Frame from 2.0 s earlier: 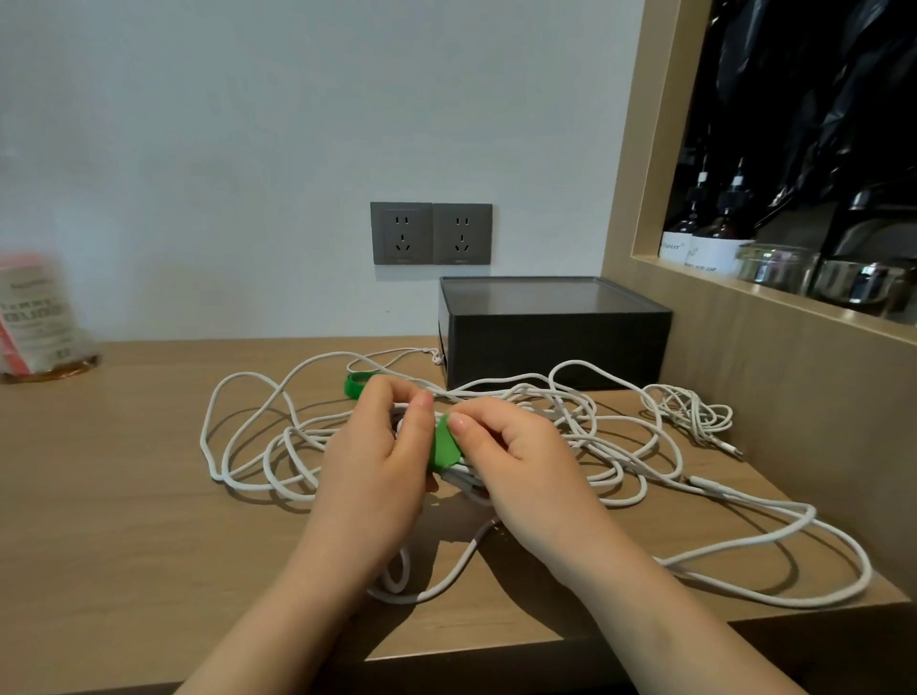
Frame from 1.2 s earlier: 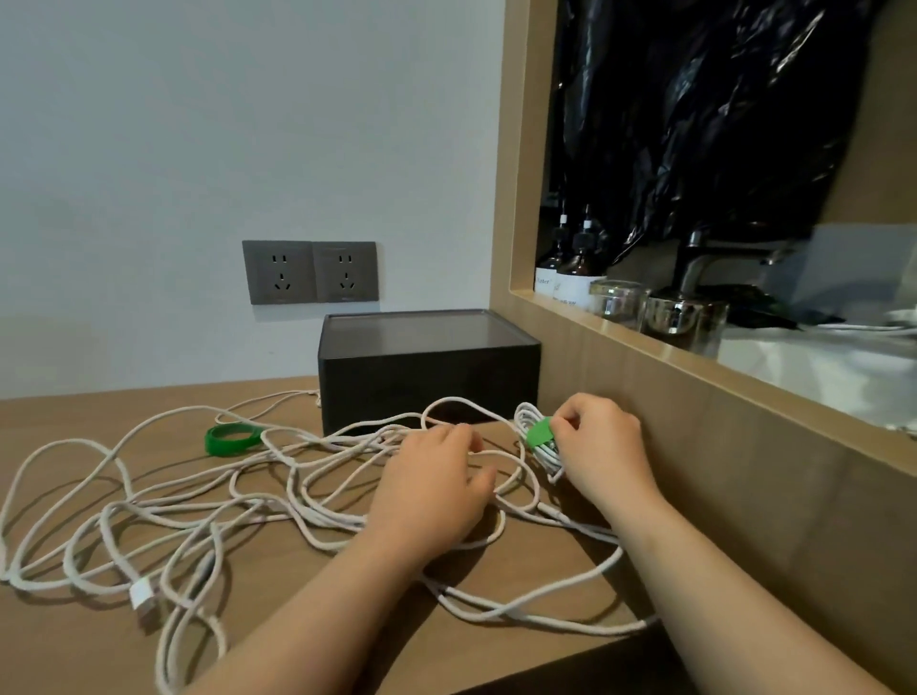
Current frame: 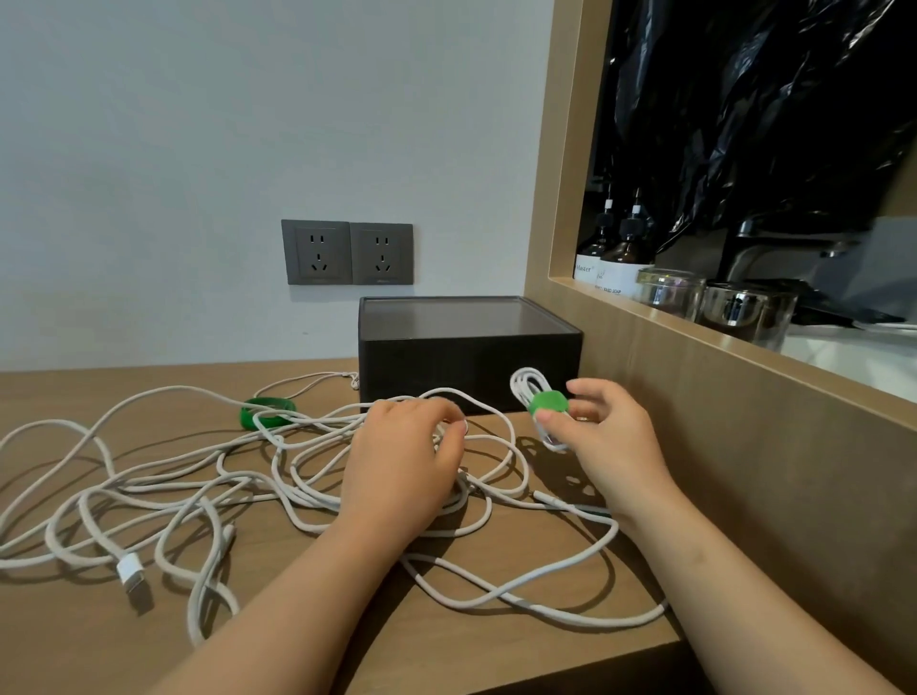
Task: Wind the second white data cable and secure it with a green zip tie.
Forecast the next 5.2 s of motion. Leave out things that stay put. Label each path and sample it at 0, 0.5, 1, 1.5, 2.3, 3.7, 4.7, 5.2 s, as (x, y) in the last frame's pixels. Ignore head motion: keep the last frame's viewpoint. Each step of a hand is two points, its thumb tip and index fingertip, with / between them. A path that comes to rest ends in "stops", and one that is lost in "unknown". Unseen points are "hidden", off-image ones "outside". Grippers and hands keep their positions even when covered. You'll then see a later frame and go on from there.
coiled white cable with green tie: (546, 407) (474, 441) (484, 444) (486, 456) (490, 458) (458, 447) (450, 473) (463, 468)
left hand: (462, 407)/(466, 396) (456, 400)/(462, 419) (484, 433)/(477, 427) (492, 449)/(478, 442) (504, 456)/(477, 408) (479, 465)/(471, 402) (470, 419)/(477, 445) (465, 391)/(463, 403)
right hand: (539, 404)/(563, 375) (470, 466)/(475, 413) (479, 454)/(477, 443) (484, 440)/(476, 431) (489, 433)/(486, 444) (466, 434)/(470, 465) (452, 450)/(460, 480) (465, 436)/(467, 467)

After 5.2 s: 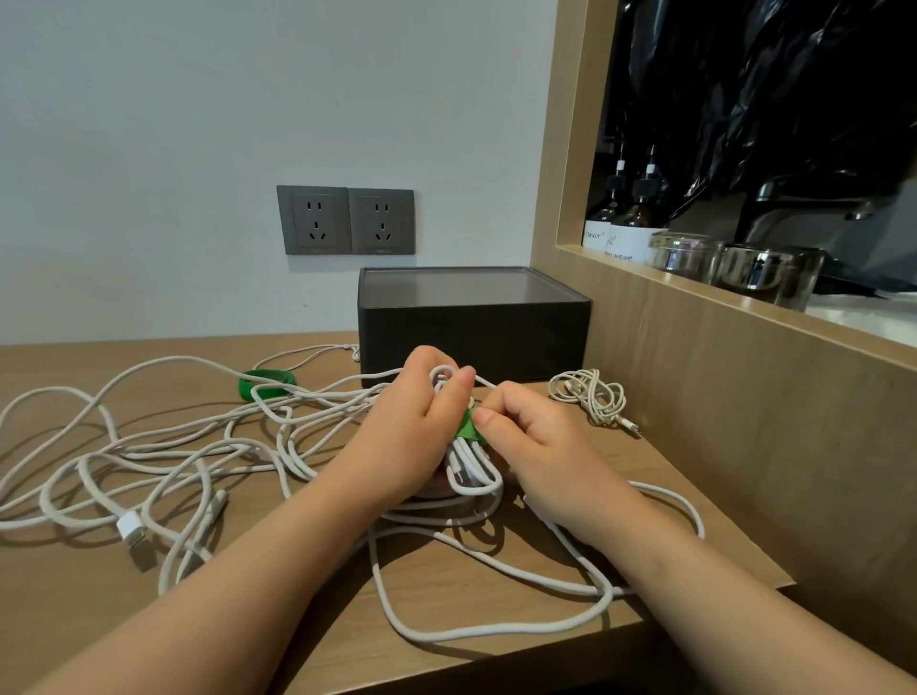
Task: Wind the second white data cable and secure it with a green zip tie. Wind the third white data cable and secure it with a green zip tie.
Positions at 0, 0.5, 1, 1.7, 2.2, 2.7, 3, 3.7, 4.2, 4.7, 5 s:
coiled white cable with green tie: (466, 434) (467, 431) (556, 386) stops
white data cable: (523, 576) (523, 576) (523, 576) (523, 576) (534, 595) (469, 469) (400, 309) (369, 361) (307, 313) (324, 380) (341, 360)
left hand: (469, 357)/(466, 369) (457, 347)/(470, 379) (461, 383)/(458, 389) (439, 441)/(451, 426) (420, 488)/(424, 477) (448, 518)/(467, 498) (382, 369)/(407, 372) (287, 269)/(315, 272) (249, 240)/(282, 259) (194, 261)/(231, 280) (251, 309)/(242, 298)
right hand: (469, 403)/(470, 434) (458, 402)/(462, 448) (542, 375)/(560, 377) (470, 488)/(472, 454) (519, 476)/(509, 455) (530, 282)/(544, 255) (547, 235)/(524, 246) (419, 274)/(394, 235) (353, 351)/(346, 358) (417, 339)/(417, 310) (400, 331)/(395, 334)

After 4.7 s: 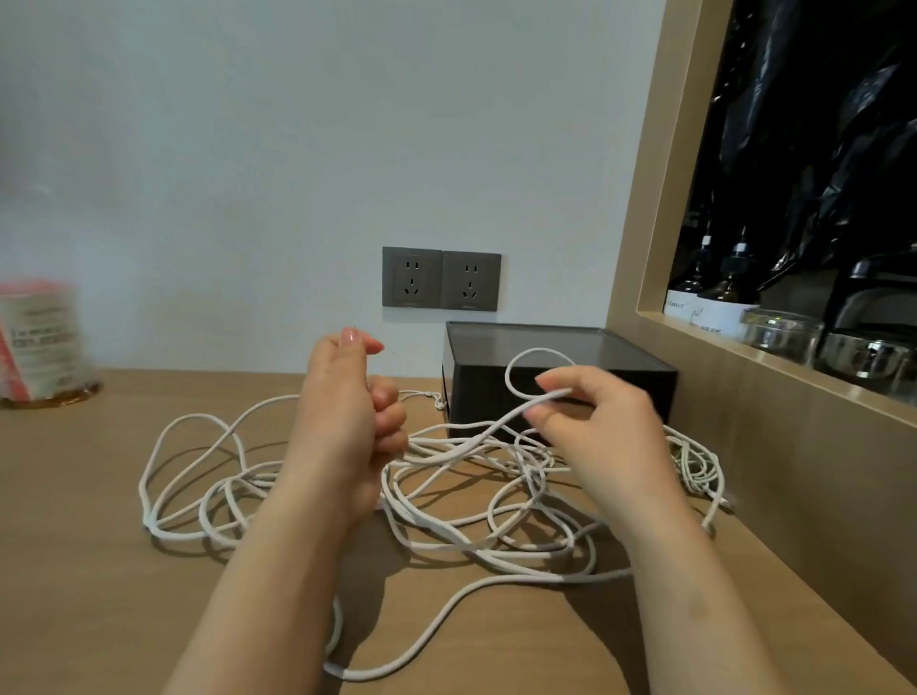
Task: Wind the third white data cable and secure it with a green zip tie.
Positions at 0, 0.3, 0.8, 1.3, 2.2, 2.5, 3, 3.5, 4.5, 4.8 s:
white data cable: (473, 444) (486, 427) (490, 435) (507, 376) (487, 351) (480, 330) (446, 360) (419, 424) (436, 502) (459, 492)
left hand: (351, 326)/(381, 344) (387, 367)/(387, 360) (438, 373)/(446, 377) (485, 423)/(486, 412) (429, 361)/(430, 382) (438, 356)/(445, 378) (406, 321)/(424, 351) (381, 337)/(412, 368) (392, 325)/(414, 410) (450, 351)/(472, 447)
right hand: (524, 403)/(528, 378) (512, 395)/(505, 397) (522, 394)/(548, 399) (536, 359)/(535, 375) (554, 361)/(548, 363) (547, 360)/(539, 368) (477, 400)/(451, 372) (441, 441)/(414, 415) (520, 432)/(513, 451) (507, 404)/(543, 434)

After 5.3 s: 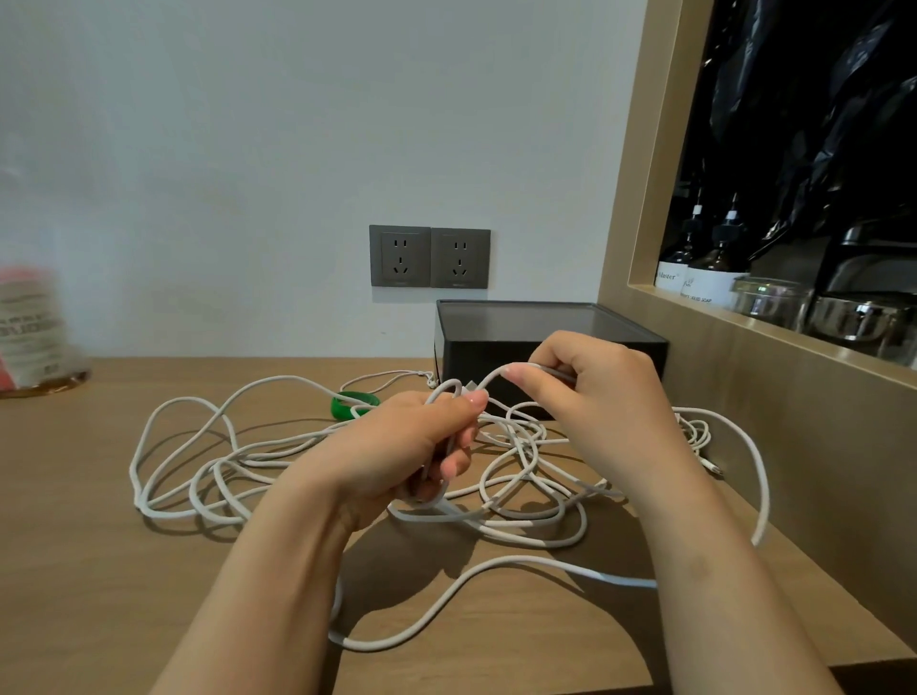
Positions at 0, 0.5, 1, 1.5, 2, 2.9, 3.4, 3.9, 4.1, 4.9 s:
white data cable: (477, 388) (489, 370) (444, 363) (411, 336) (408, 417) (374, 421) (377, 452) (371, 452) (367, 448) (402, 449)
left hand: (490, 387)/(469, 446) (506, 364)/(449, 433) (411, 332)/(403, 397) (362, 304)/(410, 377) (419, 335)/(418, 365) (314, 353)/(321, 373) (340, 325)/(367, 345) (312, 330)/(346, 353) (297, 327)/(334, 351) (372, 314)/(403, 347)
right hand: (503, 360)/(522, 383) (504, 352)/(528, 381) (506, 374)/(509, 406) (509, 354)/(503, 362) (431, 422)/(411, 425) (520, 373)/(544, 415) (613, 317)/(600, 278) (498, 377)/(515, 346) (475, 397)/(459, 394) (512, 354)/(488, 379)

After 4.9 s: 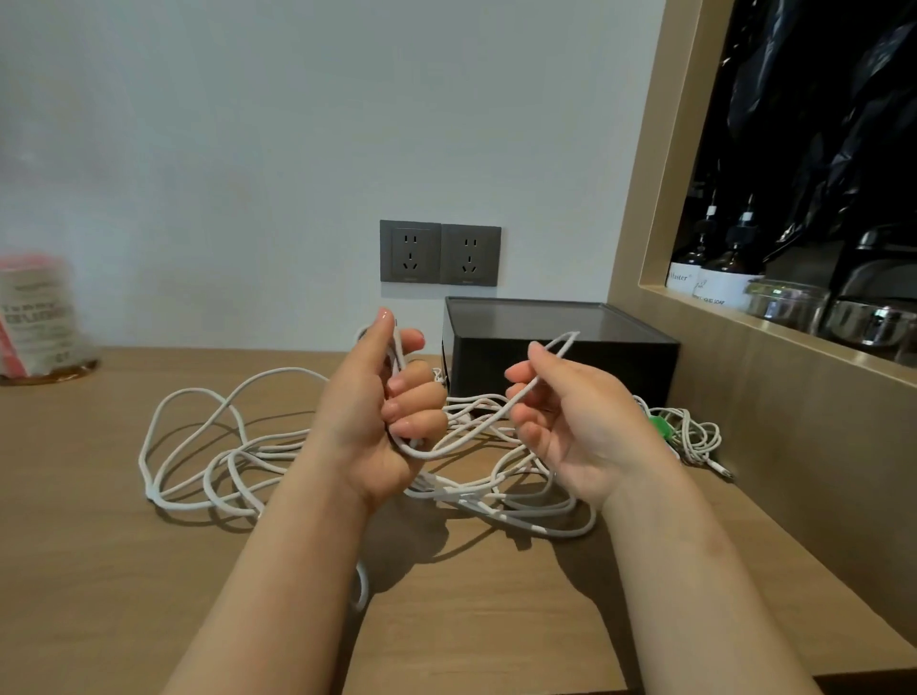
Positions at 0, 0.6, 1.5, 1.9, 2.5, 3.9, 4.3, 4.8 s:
white data cable: (413, 444) (459, 440) (486, 393) (461, 378) (439, 355) (392, 427) (376, 406) (376, 405)
left hand: (386, 308)/(416, 341) (502, 365)/(518, 412) (525, 378)/(512, 421) (492, 342)/(461, 413) (471, 375)/(421, 402) (385, 328)/(400, 361) (329, 315)/(380, 343) (329, 313)/(369, 329)
right hand: (525, 351)/(501, 376) (530, 337)/(531, 342) (537, 335)/(536, 338) (537, 318)/(520, 332) (543, 333)/(567, 386) (414, 413)/(380, 406) (422, 455)/(391, 454) (432, 427)/(473, 459)

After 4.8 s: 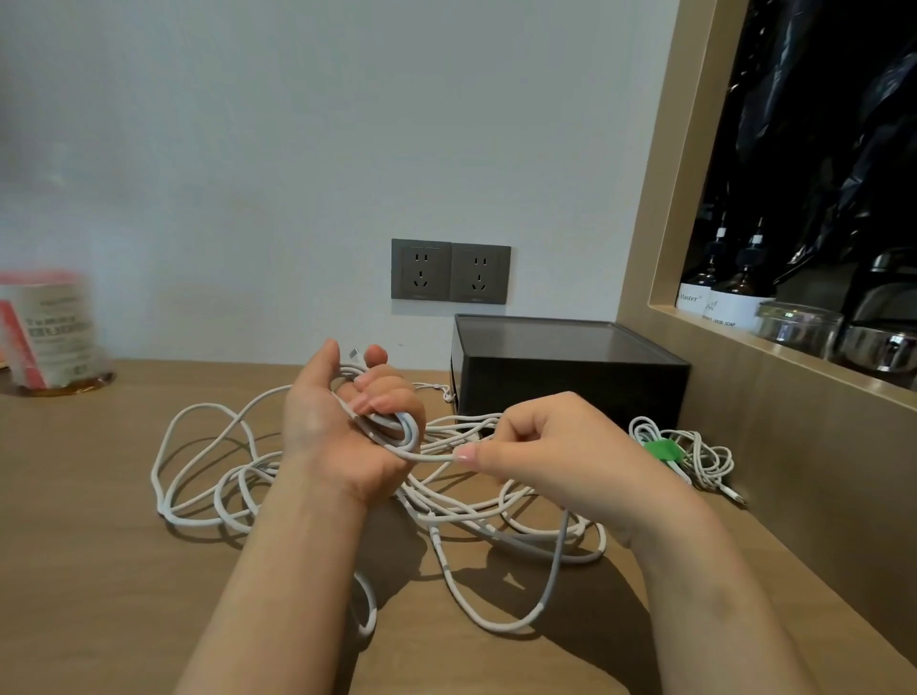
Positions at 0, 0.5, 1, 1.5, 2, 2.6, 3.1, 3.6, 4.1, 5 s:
white data cable: (387, 426) (380, 432) (388, 423) (417, 441) (445, 447) (485, 482) (479, 482) (482, 483) (479, 485) (437, 430)
left hand: (342, 333)/(381, 350) (329, 335)/(368, 357) (361, 299)/(401, 335) (435, 322)/(476, 378) (473, 337)/(517, 400) (551, 396)/(572, 478) (554, 387)/(554, 470) (548, 405)/(563, 485) (547, 407)/(530, 484) (455, 344)/(448, 419)
right hand: (442, 449)/(482, 482) (501, 447)/(504, 452) (544, 356)/(519, 353) (566, 345)/(567, 318) (601, 336)/(575, 301) (567, 360)/(554, 325) (577, 350)/(566, 312) (580, 355)/(568, 320) (578, 353)/(566, 322) (560, 379)/(577, 413)

